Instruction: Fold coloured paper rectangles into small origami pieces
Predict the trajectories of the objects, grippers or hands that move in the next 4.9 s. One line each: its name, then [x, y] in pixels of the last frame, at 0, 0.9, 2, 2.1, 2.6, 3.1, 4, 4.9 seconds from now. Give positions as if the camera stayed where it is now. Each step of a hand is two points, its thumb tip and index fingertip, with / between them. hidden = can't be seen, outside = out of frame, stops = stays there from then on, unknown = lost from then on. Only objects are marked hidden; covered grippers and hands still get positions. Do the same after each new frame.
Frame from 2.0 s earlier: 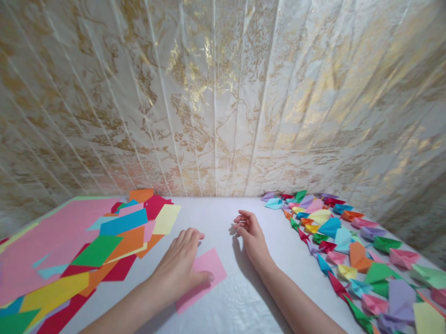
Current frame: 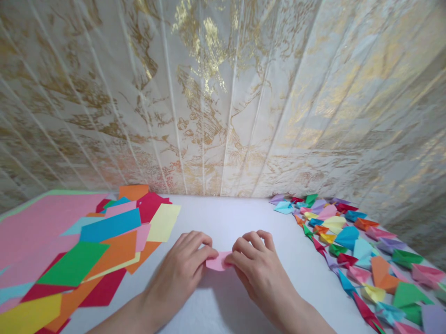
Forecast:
pink paper rectangle: [220, 262] [228, 284] [227, 274] [227, 274] [225, 274] [226, 272] [231, 275] [225, 282]
left hand: [204, 257]/[219, 260] [190, 296]/[217, 278] [207, 333]/[221, 293] [206, 331]/[222, 293] [210, 315]/[226, 291] outside/[224, 290] [204, 328]/[218, 288] unknown
right hand: [232, 259]/[226, 267] [235, 291]/[229, 296] [231, 265]/[229, 270] [231, 265]/[229, 271] [233, 266]/[230, 270] [231, 275]/[227, 258] [245, 279]/[234, 268] [227, 306]/[223, 312]

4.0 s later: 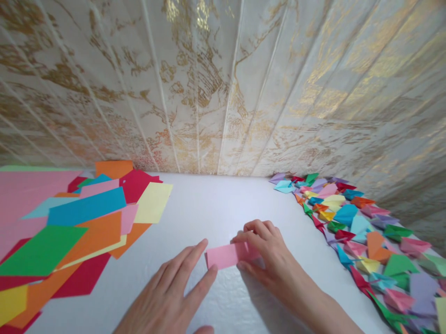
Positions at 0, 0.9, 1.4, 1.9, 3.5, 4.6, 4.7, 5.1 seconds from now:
pink paper rectangle: [231, 254] [225, 262] [222, 260] [221, 260] [200, 257] [207, 259] stops
right hand: [245, 258]/[234, 247] [227, 286]/[224, 292] [225, 274]/[227, 285] [224, 270]/[228, 282] [226, 277]/[218, 281] [236, 291]/[217, 305] [235, 293]/[216, 309] [233, 299]/[218, 316]

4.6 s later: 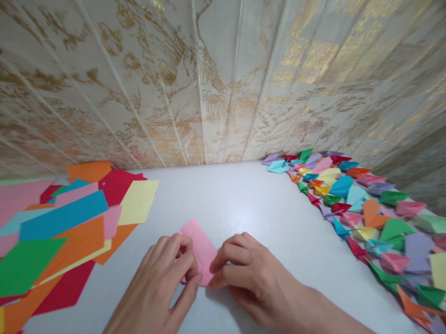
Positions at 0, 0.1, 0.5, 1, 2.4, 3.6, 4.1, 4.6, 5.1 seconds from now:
pink paper rectangle: [198, 252] [198, 253] [198, 254] [198, 253] [191, 250] [192, 250] [194, 250] [197, 242] [220, 219]
left hand: [193, 272]/[193, 283] [193, 270]/[194, 281] [192, 272]/[193, 283] [193, 271]/[191, 284] [178, 275]/[183, 289] [179, 271]/[178, 281] [177, 272]/[181, 277] [176, 279]/[182, 257] [203, 247]/[211, 246]
right hand: [230, 280]/[209, 298] [229, 281]/[208, 301] [227, 287]/[212, 307] [223, 290]/[208, 303] [209, 265]/[208, 269] [202, 265]/[210, 266] [227, 257]/[208, 252] [198, 265]/[199, 266] [235, 236]/[228, 235]

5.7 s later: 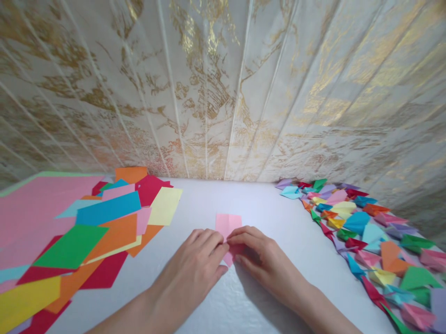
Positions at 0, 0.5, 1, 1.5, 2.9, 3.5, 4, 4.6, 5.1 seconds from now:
pink paper rectangle: [229, 237] [223, 240] [221, 236] [222, 236] [222, 237] [223, 239] [223, 238] [233, 253] [234, 236]
left hand: [221, 264]/[228, 254] [222, 272]/[220, 268] [222, 260]/[221, 268] [217, 254]/[215, 264] [214, 255]/[218, 258] [214, 256]/[223, 262] [221, 257]/[221, 266] [226, 257]/[225, 270] [221, 237]/[211, 266]
right hand: [240, 255]/[225, 250] [234, 258]/[219, 262] [231, 260]/[226, 265] [227, 260]/[228, 264] [230, 259]/[230, 261] [239, 259]/[228, 251] [244, 260]/[227, 255] [233, 252]/[233, 259] [233, 255]/[224, 260]

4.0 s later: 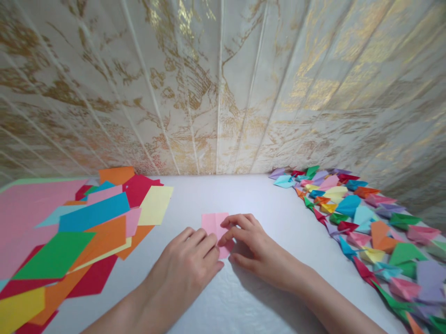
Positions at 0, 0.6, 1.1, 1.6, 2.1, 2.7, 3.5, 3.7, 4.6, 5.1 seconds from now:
pink paper rectangle: [217, 233] [225, 247] [226, 230] [229, 233] [229, 238] [230, 240] [230, 238] [229, 237] [229, 242] [230, 242]
left hand: [216, 252]/[215, 260] [218, 252]/[218, 265] [213, 233]/[205, 261] [196, 273]/[223, 260] [209, 278]/[226, 263] [225, 262]/[224, 268] [225, 256]/[225, 268] [224, 259]/[226, 270] [223, 284]/[231, 276] [223, 281]/[230, 277]
right hand: [238, 253]/[221, 249] [225, 247]/[225, 253] [226, 249]/[217, 255] [231, 251]/[224, 262] [237, 269]/[225, 265] [235, 271]/[227, 266] [234, 268]/[229, 266] [232, 258]/[231, 265] [233, 250]/[237, 255] [236, 251]/[240, 257]

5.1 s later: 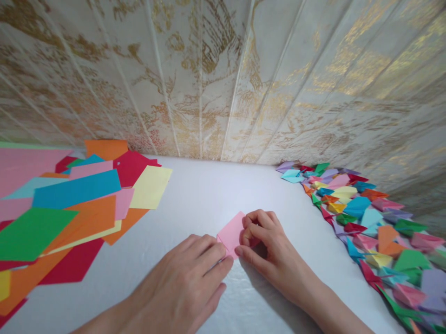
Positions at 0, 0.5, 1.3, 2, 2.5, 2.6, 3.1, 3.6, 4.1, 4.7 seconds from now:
pink paper rectangle: [233, 235] [233, 234] [233, 235] [218, 236] [205, 237] [206, 238] [210, 238] [215, 243] stops
left hand: [224, 277]/[232, 273] [224, 275]/[236, 265] [232, 283]/[239, 263] [226, 292]/[230, 262] [222, 289]/[230, 265] [220, 286]/[231, 264] [221, 269]/[228, 272] [216, 247]/[212, 263] [217, 248]/[213, 263] [214, 247]/[212, 259]
right hand: [239, 244]/[244, 252] [239, 244]/[245, 251] [242, 246]/[245, 251] [272, 235]/[259, 230] [246, 267]/[226, 278] [245, 267]/[228, 280] [233, 279]/[222, 280] [238, 259]/[227, 260] [228, 263]/[228, 269] [238, 267]/[229, 269]

